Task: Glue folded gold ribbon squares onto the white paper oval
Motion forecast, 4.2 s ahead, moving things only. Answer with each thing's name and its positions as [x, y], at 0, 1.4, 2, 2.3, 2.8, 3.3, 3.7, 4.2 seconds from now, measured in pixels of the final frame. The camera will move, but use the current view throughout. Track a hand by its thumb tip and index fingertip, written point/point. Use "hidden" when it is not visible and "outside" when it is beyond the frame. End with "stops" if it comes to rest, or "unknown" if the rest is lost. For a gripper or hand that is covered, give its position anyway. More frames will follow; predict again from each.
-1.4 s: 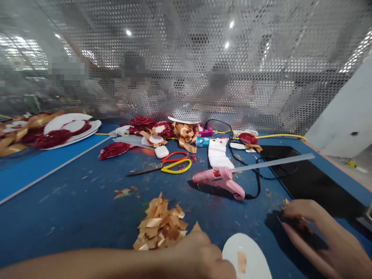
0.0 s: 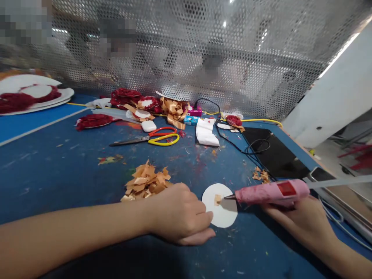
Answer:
pink hot glue gun: [274, 194] [269, 193] [268, 192] [267, 191] [267, 192] [266, 191] [265, 189] hidden
left hand: [213, 231]/[204, 221] [213, 220]/[211, 210] [213, 219]/[212, 210] [212, 219]/[211, 210] [213, 219]/[211, 210] [212, 219]/[210, 211] [212, 220]/[210, 211] [211, 221]/[204, 215]

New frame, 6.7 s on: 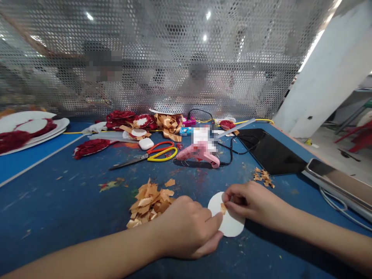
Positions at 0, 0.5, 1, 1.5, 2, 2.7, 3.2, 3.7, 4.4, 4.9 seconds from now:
small gold ribbon square: [223, 208] [225, 208] [225, 207] [228, 211] [224, 218] [223, 218] [223, 216] [226, 217] stops
left hand: [219, 235]/[222, 219] [218, 225]/[217, 222] [215, 209]/[222, 205] [215, 214]/[222, 207] [221, 220]/[223, 214] [221, 221]/[224, 214] [218, 218]/[224, 213] [221, 220]/[224, 213] [219, 216]/[219, 217] [222, 214]/[222, 217]
right hand: [231, 204]/[228, 208] [231, 202]/[234, 207] [234, 203]/[235, 207] [236, 208]/[239, 213] [230, 215]/[231, 217] [226, 218]/[227, 220] [228, 224]/[231, 223] [227, 215]/[232, 218] [226, 213]/[232, 219] [226, 219]/[224, 210]

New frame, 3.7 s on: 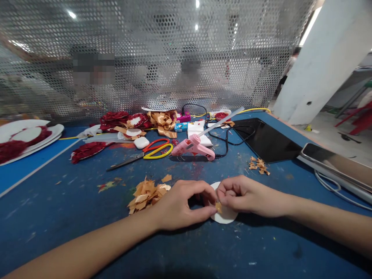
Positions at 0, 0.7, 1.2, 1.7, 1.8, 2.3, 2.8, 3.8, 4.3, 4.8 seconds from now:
left hand: [215, 210]/[218, 204] [213, 207]/[214, 207] [214, 205]/[215, 207] [215, 205]/[216, 207] [215, 204]/[215, 206] [215, 206]/[216, 208] [214, 208]/[216, 209] [216, 204]/[218, 203] stops
right hand: [220, 205]/[225, 208] [219, 203]/[225, 208] [219, 209]/[218, 201] [222, 210]/[223, 211] [223, 210]/[223, 211] [223, 211]/[224, 212] [221, 213]/[222, 215] [222, 204]/[224, 207] [223, 204]/[223, 206] [224, 208]/[222, 208]

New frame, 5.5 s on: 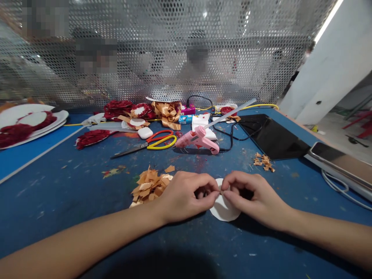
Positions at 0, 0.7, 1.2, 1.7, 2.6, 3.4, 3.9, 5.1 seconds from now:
left hand: [217, 195]/[216, 195] [217, 193]/[216, 196] [221, 186]/[218, 183] [218, 187]/[217, 191] [219, 189]/[220, 189] [218, 188]/[217, 190] [217, 190]/[216, 192] [216, 193]/[216, 194]

